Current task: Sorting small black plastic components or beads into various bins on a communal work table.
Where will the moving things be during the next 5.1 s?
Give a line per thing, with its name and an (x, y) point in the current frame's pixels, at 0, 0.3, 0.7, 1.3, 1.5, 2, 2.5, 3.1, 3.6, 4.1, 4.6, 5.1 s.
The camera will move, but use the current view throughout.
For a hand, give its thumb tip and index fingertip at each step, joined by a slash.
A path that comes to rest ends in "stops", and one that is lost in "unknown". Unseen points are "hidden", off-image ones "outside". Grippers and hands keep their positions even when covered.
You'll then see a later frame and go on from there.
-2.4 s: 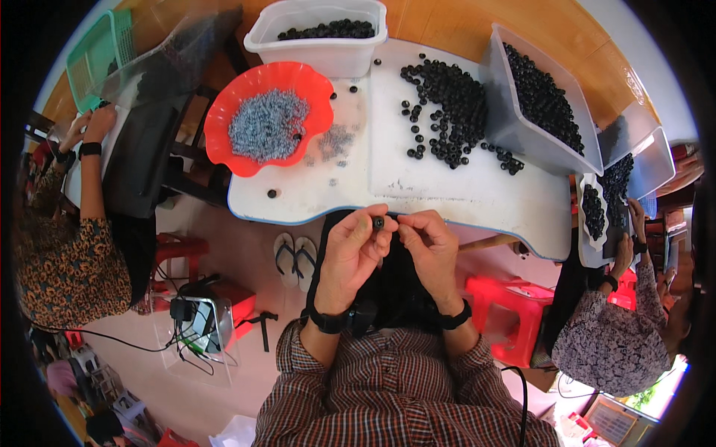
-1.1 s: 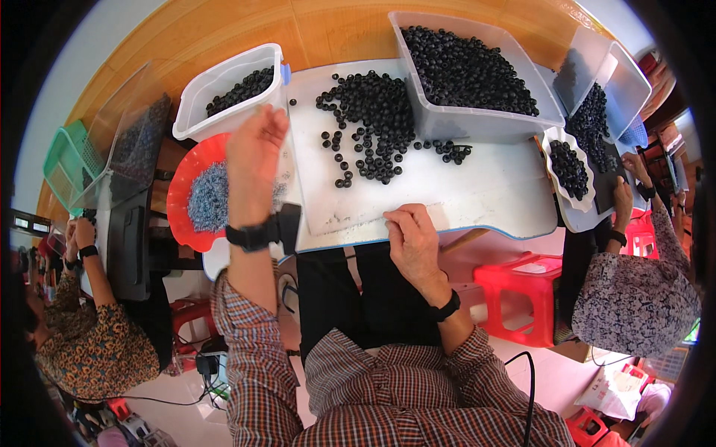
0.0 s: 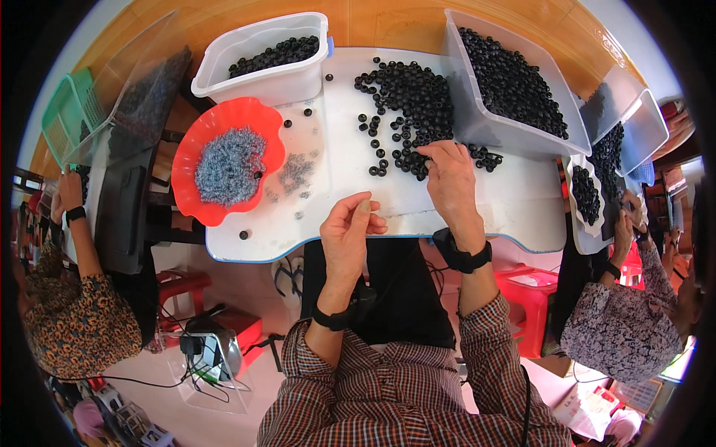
pile of black beads: (415, 108) (415, 108) (415, 108) (425, 110) (427, 119) (426, 135) (432, 154) (437, 161) (441, 158) (422, 149) (419, 145) (410, 143)
left hand: (366, 204)/(370, 194) (368, 204)/(372, 195) (376, 200)/(379, 191) (414, 107)/(417, 104) (417, 107)/(425, 88) (421, 119)/(440, 114) (422, 133)/(448, 131) (427, 147)/(455, 145) (425, 139)/(442, 132) (404, 188)/(384, 157) (394, 111)/(388, 107) (388, 100)/(392, 81)
right hand: (435, 166)/(422, 152) (438, 173)/(435, 162) (443, 183)/(444, 169) (422, 188)/(441, 168) (420, 188)/(440, 167) (419, 187)/(452, 159) (419, 186)/(452, 162) (422, 180)/(454, 165) stops

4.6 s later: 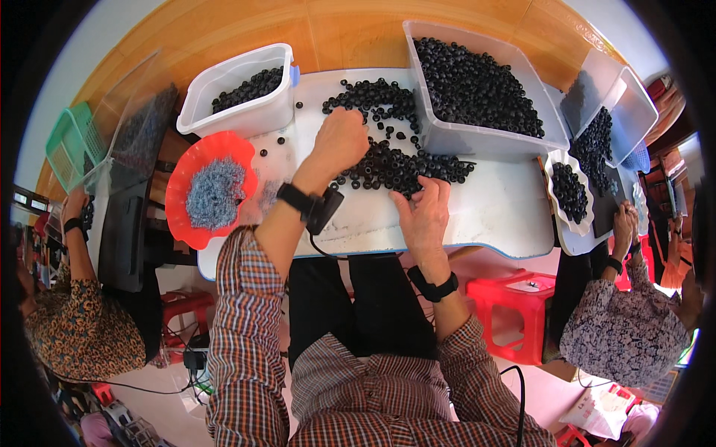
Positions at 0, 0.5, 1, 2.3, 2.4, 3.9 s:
left hand: (362, 131)/(357, 128) (360, 121)/(363, 101) (368, 106)/(380, 95) (337, 148)/(351, 130) (339, 158)/(348, 137) (358, 218)/(345, 198)
right hand: (395, 196)/(422, 179) (394, 199)/(418, 181) (394, 201)/(416, 181) (393, 203)/(417, 183) (394, 203)/(418, 183) (453, 242)/(458, 241)

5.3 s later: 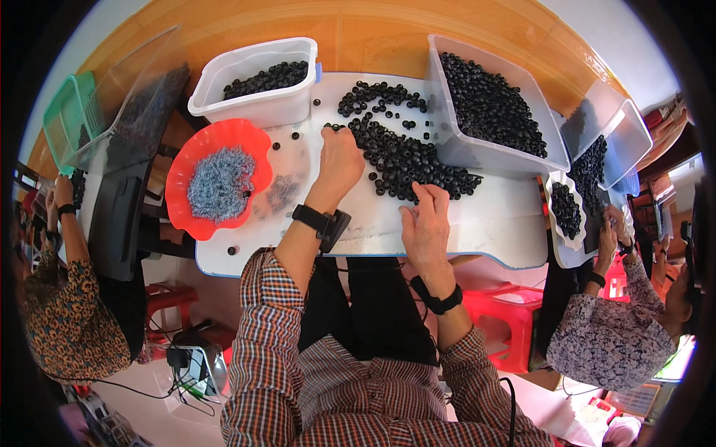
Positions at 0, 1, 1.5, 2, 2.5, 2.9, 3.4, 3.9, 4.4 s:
pile of black beads: (397, 154) (417, 167) (416, 167) (407, 164) (399, 151) (397, 150) (397, 153) (399, 148) (401, 146)
left hand: (357, 152)/(347, 140) (407, 158)/(405, 149) (397, 164)/(396, 159) (366, 165)/(369, 158) (378, 205)/(371, 187) (376, 212)/(368, 190) (351, 201)/(351, 171) (391, 205)/(384, 181) (358, 187)/(359, 163)
right hand: (407, 210)/(417, 186) (409, 216)/(452, 199) (399, 211)/(442, 193) (409, 197)/(436, 186) (411, 182)/(422, 168) (417, 185)/(417, 170) (382, 218)/(412, 193) (406, 193)/(417, 178) (429, 193)/(429, 177)

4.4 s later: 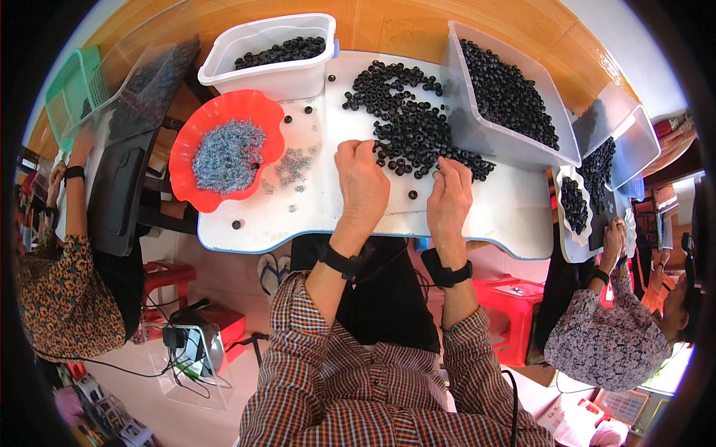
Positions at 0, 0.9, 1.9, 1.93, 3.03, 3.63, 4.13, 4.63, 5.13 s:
black bead: (413, 194) (414, 196) hidden hidden hidden hidden hidden hidden (332, 234)
small clear plastic insert: hidden hidden hidden hidden hidden hidden (314, 183) (337, 202) (338, 225)
left hand: (371, 165)/(373, 141) (380, 183)/(398, 155) (391, 210)/(389, 203) (393, 214)/(390, 206) (311, 244)/(319, 235) (315, 244)/(323, 236) (315, 246)/(322, 237) (314, 240)/(324, 230) (314, 231)/(328, 222)
right hand: (442, 176)/(443, 160) (412, 203)/(419, 192) (405, 220)/(415, 197) (401, 222)/(411, 198) (321, 191)/(321, 186) (332, 182)/(330, 175) (318, 183)/(318, 177) (341, 205)/(341, 199) (350, 228)/(348, 222)

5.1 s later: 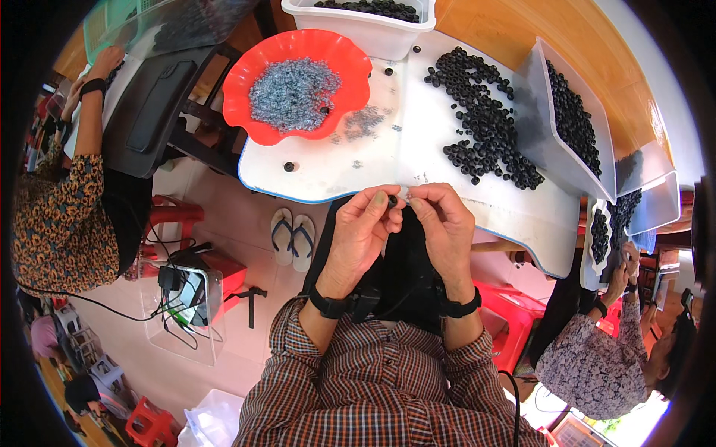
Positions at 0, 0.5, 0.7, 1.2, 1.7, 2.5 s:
black bead: (393, 201) (401, 204) (401, 205) (401, 211) (411, 210) (416, 210)
left hand: (379, 194)/(395, 188) (388, 198)/(402, 191) (390, 198)/(401, 192) (395, 205)/(403, 198) (401, 201)/(414, 199) (405, 200)/(420, 198)
right hand: (415, 200)/(416, 193) (416, 205)/(416, 200) (416, 206)/(416, 200) (412, 213)/(415, 208) (431, 204)/(434, 201) (459, 167)/(459, 159)

